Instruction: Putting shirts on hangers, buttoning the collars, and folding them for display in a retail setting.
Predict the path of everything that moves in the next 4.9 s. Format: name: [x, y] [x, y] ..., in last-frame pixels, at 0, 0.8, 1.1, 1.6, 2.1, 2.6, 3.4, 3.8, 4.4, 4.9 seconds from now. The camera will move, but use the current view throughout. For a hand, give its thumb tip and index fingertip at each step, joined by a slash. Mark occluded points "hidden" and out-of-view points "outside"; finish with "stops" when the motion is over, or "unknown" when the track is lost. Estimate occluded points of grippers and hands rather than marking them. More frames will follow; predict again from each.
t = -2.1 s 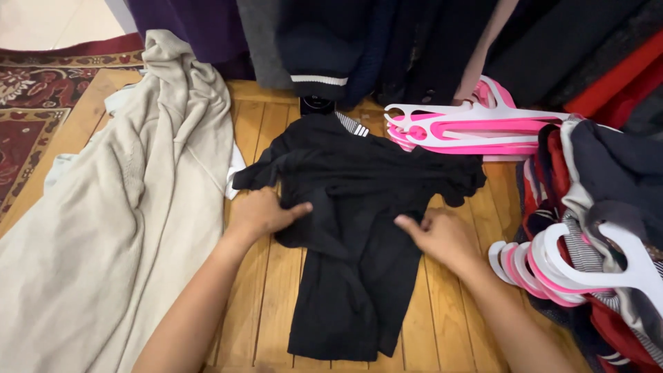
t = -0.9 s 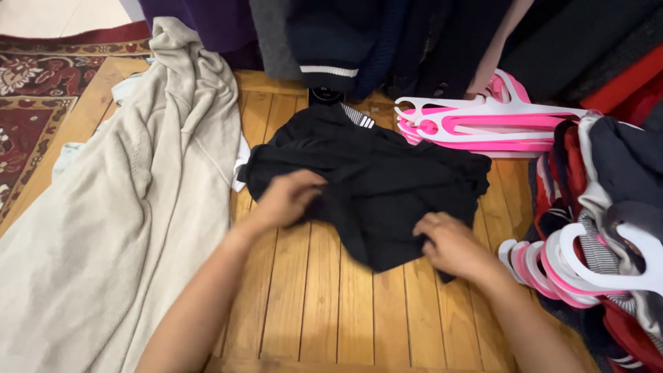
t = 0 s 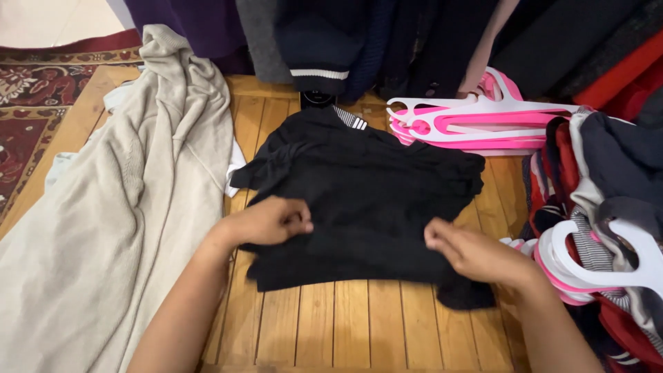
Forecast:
black T-shirt: [363, 207] [360, 265] [357, 267] [353, 255] [353, 260] [347, 266] [338, 264] [341, 268] [343, 260] [346, 256]
left hand: [304, 232]/[300, 230] [295, 267]/[289, 260] [302, 195]/[289, 169] [270, 175]/[267, 155] [331, 231]/[322, 189] [304, 175]/[294, 166] [296, 158]/[296, 153] [337, 209]/[330, 199] [331, 199]/[317, 191] [312, 172]/[308, 155]
right hand: [434, 245]/[434, 247] [423, 275]/[425, 277] [427, 215]/[441, 189] [430, 190]/[444, 168] [377, 220]/[391, 186] [336, 196]/[339, 176] [334, 197]/[324, 197] [353, 193]/[352, 185] [353, 188]/[371, 162] [385, 177]/[387, 162]

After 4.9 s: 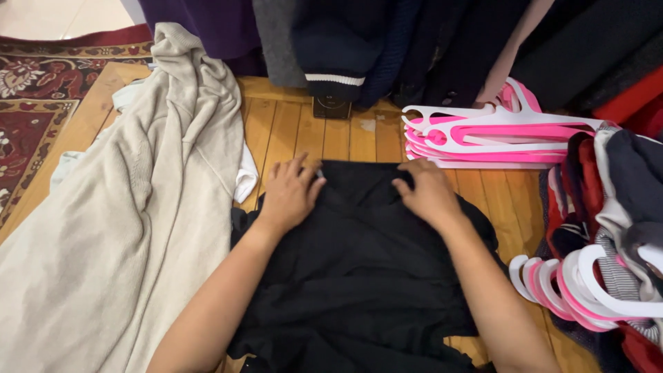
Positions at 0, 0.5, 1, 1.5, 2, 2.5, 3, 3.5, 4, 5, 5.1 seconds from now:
white plastic hanger: [523, 119] [523, 119] [523, 119] [523, 119] [523, 119] [523, 119] [523, 119] [523, 119] [523, 119] [522, 118] [537, 111]
left hand: [324, 180]/[319, 162] [270, 160]/[261, 159] [345, 222]/[339, 184] [322, 198]/[314, 162] [273, 183]/[263, 178] [220, 202]/[217, 201] [215, 184]/[204, 171] [338, 231]/[327, 171] [348, 251]/[328, 201] [310, 182]/[301, 173] [310, 182]/[301, 173]
right hand: [398, 185]/[400, 170] [431, 186]/[434, 178] [451, 215]/[443, 197] [466, 205]/[465, 183] [396, 183]/[395, 169] [358, 207]/[364, 180] [359, 205]/[366, 179] [368, 210]/[377, 170] [378, 237]/[381, 196] [448, 140]/[456, 138] [454, 134]/[465, 131]

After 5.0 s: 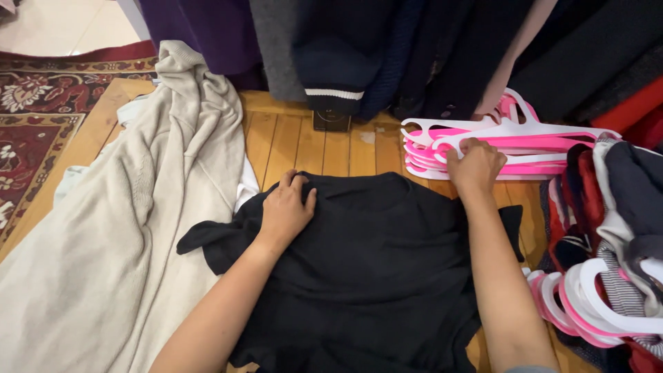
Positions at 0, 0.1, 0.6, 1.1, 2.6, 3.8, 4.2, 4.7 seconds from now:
white plastic hanger: [526, 131] [541, 124] [460, 126] [325, 161] [429, 174] [380, 185] [354, 184] [345, 195]
left hand: [314, 192]/[305, 184] [314, 192]/[304, 184] [310, 181]/[303, 163] [301, 160]/[240, 137] [315, 187]/[298, 194] [300, 183]/[313, 170] [304, 174]/[305, 144] [305, 172]/[305, 172]
right hand: [452, 151]/[460, 150] [458, 145]/[468, 143] [400, 257]/[416, 249] [531, 249]/[510, 232] [444, 149]/[466, 162] [398, 160]/[420, 166] [378, 171]/[391, 176] [368, 180]/[379, 183]

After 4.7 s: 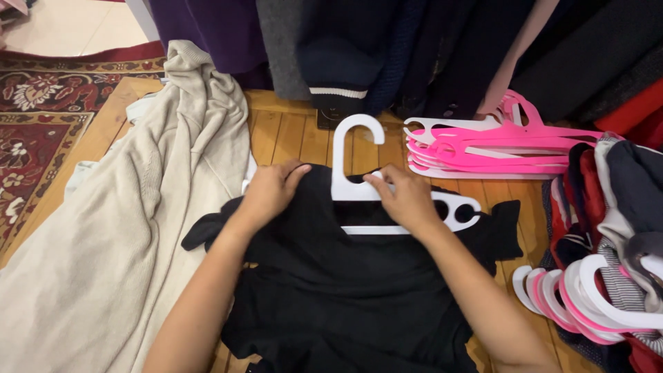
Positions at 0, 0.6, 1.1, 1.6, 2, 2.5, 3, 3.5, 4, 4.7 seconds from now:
white plastic hanger: [347, 193] [329, 162] [311, 146] [331, 173] [331, 172] [336, 176] stops
left hand: [308, 170]/[307, 170] [317, 168]/[297, 163] [303, 155]/[279, 154] [319, 179]/[297, 177] [314, 175]/[297, 169] stops
right hand: [369, 179]/[380, 182] [389, 168]/[391, 166] [410, 174]/[420, 188] [454, 152]/[456, 142] [412, 158]/[410, 148] [402, 167]/[397, 167] [407, 161]/[401, 159] [393, 174]/[404, 159] [401, 174]/[402, 167] [393, 174]/[391, 168]

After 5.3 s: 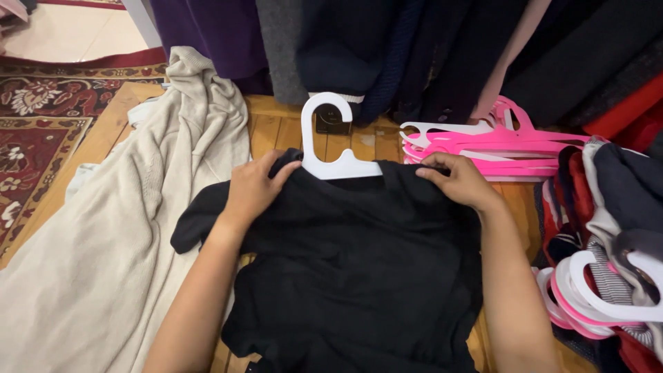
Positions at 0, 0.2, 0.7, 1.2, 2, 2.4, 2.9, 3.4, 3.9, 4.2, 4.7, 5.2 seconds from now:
black T-shirt: [352, 269] [353, 265] [352, 269] [354, 277] [357, 285] [362, 294] [358, 292] [354, 292] [354, 288] [345, 280] [303, 280] [317, 280]
white plastic hanger: [325, 170] [335, 160] [330, 166] [332, 172] [335, 186] [346, 207] [353, 197] [350, 202] [350, 196] [291, 180] [163, 206] [158, 223]
left hand: [297, 166]/[283, 156] [269, 180]/[259, 164] [219, 198]/[219, 189] [315, 259]/[314, 251] [294, 292]/[288, 291] [321, 301]/[318, 290] [329, 294]/[319, 285] [310, 239]/[305, 234] [296, 203]/[284, 189] [233, 208]/[212, 194] [125, 244]/[95, 251] [287, 316]/[278, 292]
right hand: [420, 176]/[418, 167] [434, 163]/[433, 156] [421, 172]/[421, 164] [395, 209]/[393, 207] [422, 265]/[417, 261] [413, 259]/[416, 258] [393, 212]/[395, 197] [425, 203]/[422, 187] [434, 213]/[434, 200] [424, 212]/[431, 194] [396, 187]/[400, 174] [405, 271]/[410, 261]

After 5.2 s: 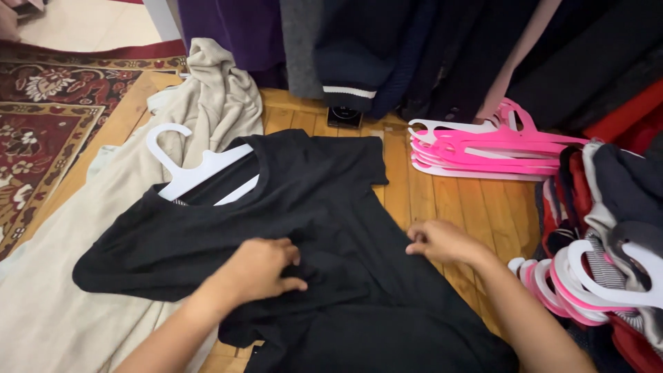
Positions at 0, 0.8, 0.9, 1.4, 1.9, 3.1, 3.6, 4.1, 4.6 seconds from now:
black T-shirt: [326, 257] [312, 220] [315, 222] [316, 211] [304, 212] [333, 236] [306, 237] [282, 235] [276, 228]
white plastic hanger: [193, 177] [193, 177] [193, 177] [193, 177] [193, 177] [206, 175] [106, 231] [103, 255] [97, 257]
left hand: [298, 286]/[290, 265] [316, 282]/[302, 263] [321, 273]/[314, 263] [337, 295]/[336, 229] [309, 248]/[312, 253] [301, 142]/[289, 130] [182, 129]/[161, 140] [187, 127]/[166, 131] [183, 117]/[175, 116]
right hand: [410, 253]/[415, 244] [367, 240]/[363, 212] [366, 237]/[365, 216] [376, 241]/[361, 224] [377, 253]/[381, 219] [363, 193]/[372, 164] [367, 190]/[368, 171] [283, 158]/[295, 155] [294, 129]/[301, 126]

